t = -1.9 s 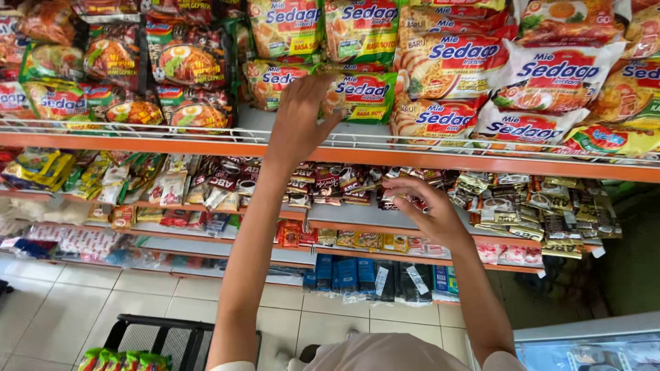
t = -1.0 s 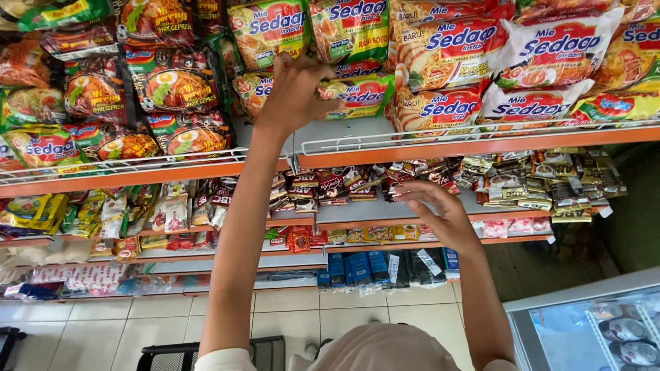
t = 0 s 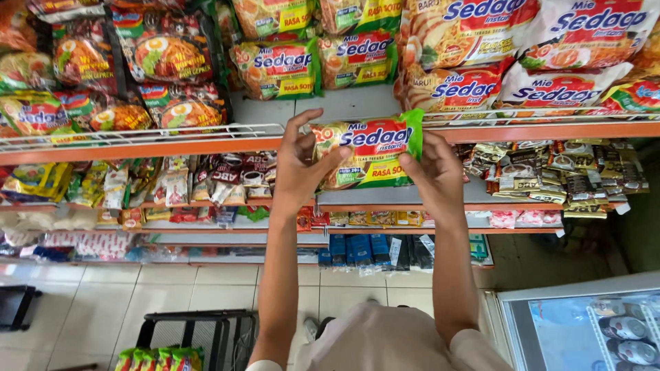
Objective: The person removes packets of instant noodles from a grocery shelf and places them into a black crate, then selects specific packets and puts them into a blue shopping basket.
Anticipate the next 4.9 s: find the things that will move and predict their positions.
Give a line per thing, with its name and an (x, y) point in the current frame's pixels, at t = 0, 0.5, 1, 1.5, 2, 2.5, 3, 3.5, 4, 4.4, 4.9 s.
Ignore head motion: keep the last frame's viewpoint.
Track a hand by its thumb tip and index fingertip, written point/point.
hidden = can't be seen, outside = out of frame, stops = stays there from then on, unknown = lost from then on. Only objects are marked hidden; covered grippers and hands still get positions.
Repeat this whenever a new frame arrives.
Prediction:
green and yellow Mie Sedaap noodle packet: (365, 151) (365, 182) (342, 200) (272, 264) outside outside outside outside outside outside outside
left hand: (343, 153)/(319, 116) (333, 201)/(320, 179) (311, 223)/(301, 207) (240, 307)/(224, 290) outside outside outside outside outside outside outside
right hand: (402, 158)/(410, 134) (393, 182)/(398, 162) (367, 197)/(368, 178) (292, 255)/(290, 233) outside/(193, 352) outside outside outside/(137, 367) outside/(175, 358) outside/(188, 359) (198, 370)/(206, 356)

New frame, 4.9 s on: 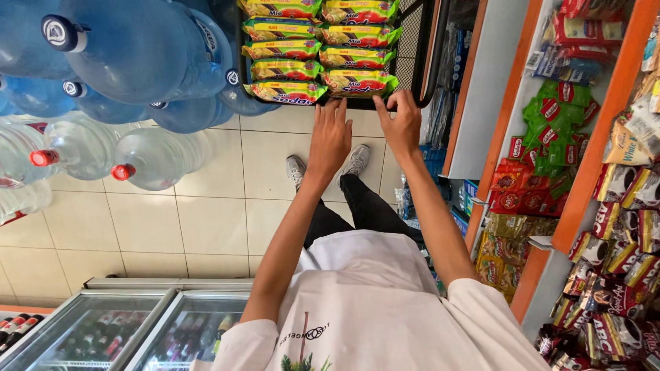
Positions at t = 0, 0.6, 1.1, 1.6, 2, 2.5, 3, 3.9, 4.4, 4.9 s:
left hand: (351, 123)/(347, 98) (357, 123)/(342, 86) (361, 128)/(340, 89) (364, 135)/(346, 103) (367, 158)/(355, 130) (379, 164)/(381, 132) (427, 185)/(444, 161) outside outside outside
right hand: (374, 98)/(390, 107) (366, 106)/(363, 87) (365, 114)/(363, 93) (368, 125)/(367, 103) (385, 150)/(382, 127) (416, 173)/(423, 149) (444, 222)/(459, 203) outside outside outside

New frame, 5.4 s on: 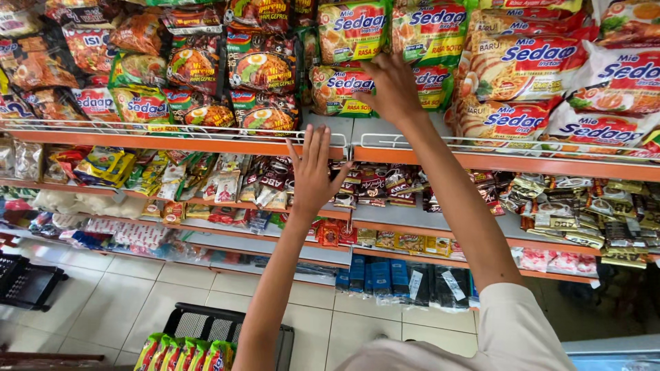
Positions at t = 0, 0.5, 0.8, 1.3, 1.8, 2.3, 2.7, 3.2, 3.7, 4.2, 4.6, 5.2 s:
green and yellow Mie Sedaap noodle packet: (345, 91) (344, 92) (356, 90) (383, 84) (365, 152) (337, 202) (300, 245) (247, 319) outside outside outside outside
left hand: (353, 163)/(330, 130) (354, 163)/(329, 130) (353, 163)/(330, 130) (349, 166)/(330, 132) (348, 176)/(341, 148) (326, 216)/(317, 203) (294, 262)/(284, 252) (237, 347)/(218, 334) outside outside outside outside
right hand: (353, 95)/(361, 62) (350, 97)/(359, 70) (366, 85)/(374, 62) (397, 72)/(413, 50) (382, 141)/(395, 108) (367, 210)/(368, 168) (326, 246)/(321, 216) (272, 305)/(266, 278) outside/(203, 368) outside outside/(186, 361) outside/(198, 362)

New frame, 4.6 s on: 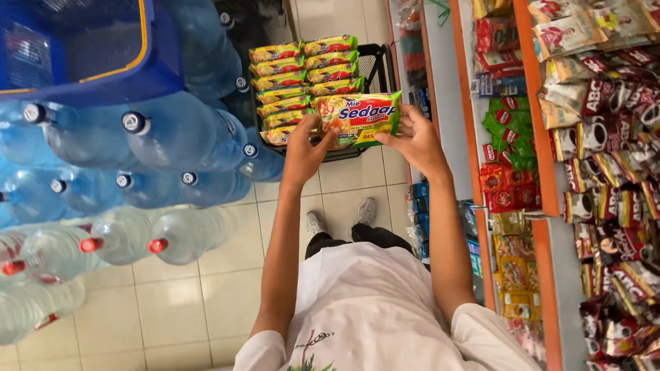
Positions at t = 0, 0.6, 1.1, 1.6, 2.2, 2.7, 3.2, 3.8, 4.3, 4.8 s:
green and yellow Mie Sedaap noodle packet: (357, 120) (348, 118) (346, 122) (343, 127) (343, 129) stops
left hand: (338, 128)/(327, 131) (334, 127)/(322, 103) (330, 128)/(325, 109) (328, 131)/(326, 115) (329, 139)/(327, 120) (347, 150)/(344, 124) (346, 154)/(343, 124) (353, 155)/(345, 133) (325, 234)/(319, 226) (304, 201)/(296, 199)
right hand: (374, 139)/(388, 106) (361, 128)/(370, 107) (355, 128)/(365, 115) (352, 134)/(362, 116) (359, 135)/(365, 111) (358, 147)/(355, 123) (362, 149)/(353, 124) (366, 161)/(358, 134) (403, 215)/(403, 208) (384, 218)/(388, 214)

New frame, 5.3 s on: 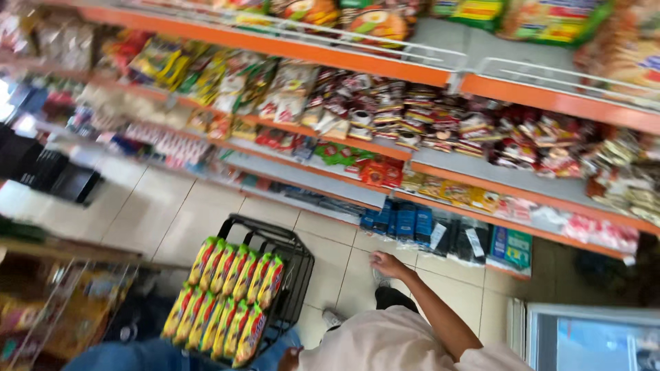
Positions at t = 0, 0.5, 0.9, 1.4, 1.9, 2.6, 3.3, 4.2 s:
green and yellow Mie Sedaap noodle packet: hidden hidden outside outside outside outside outside (426, 130)
left hand: (301, 346)/(299, 354) (326, 313)/(318, 309) (371, 222)/(371, 214) outside outside outside outside (414, 148)/(401, 126)
right hand: (367, 263)/(366, 256) (433, 191)/(434, 174) (531, 111)/(540, 90) (571, 6)/outside outside outside outside (447, 150)/(458, 122)

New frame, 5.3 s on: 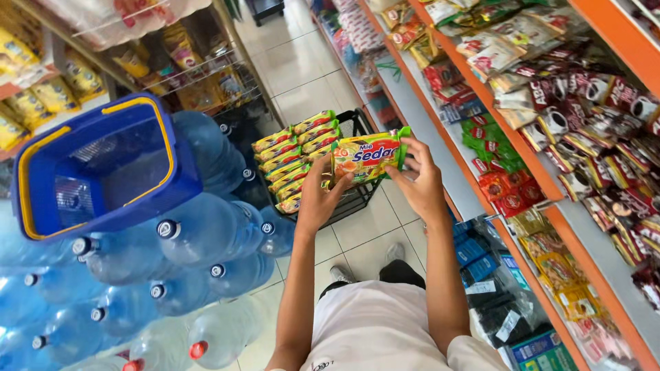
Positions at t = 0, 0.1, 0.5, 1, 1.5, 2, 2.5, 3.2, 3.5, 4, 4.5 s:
green and yellow Mie Sedaap noodle packet: (369, 157) (363, 152) (367, 123) (355, 118) (343, 116) (338, 116) (338, 119) stops
left hand: (353, 175)/(335, 153) (346, 171)/(331, 150) (355, 144)/(338, 127) (362, 143)/(346, 140) (355, 146)/(349, 137) (343, 137)/(325, 126) (342, 142)/(326, 127) (342, 141)/(325, 129) (343, 142)/(325, 129) (339, 140)/(322, 128) (337, 141)/(320, 128)
right hand: (383, 169)/(402, 140) (380, 164)/(396, 134) (384, 130)/(391, 102) (359, 118)/(363, 104) (346, 127)/(343, 107) (341, 128)/(338, 110) (336, 130)/(332, 111) (339, 130)/(339, 112) (343, 134)/(344, 111) (348, 138)/(341, 128) (349, 143)/(342, 130)

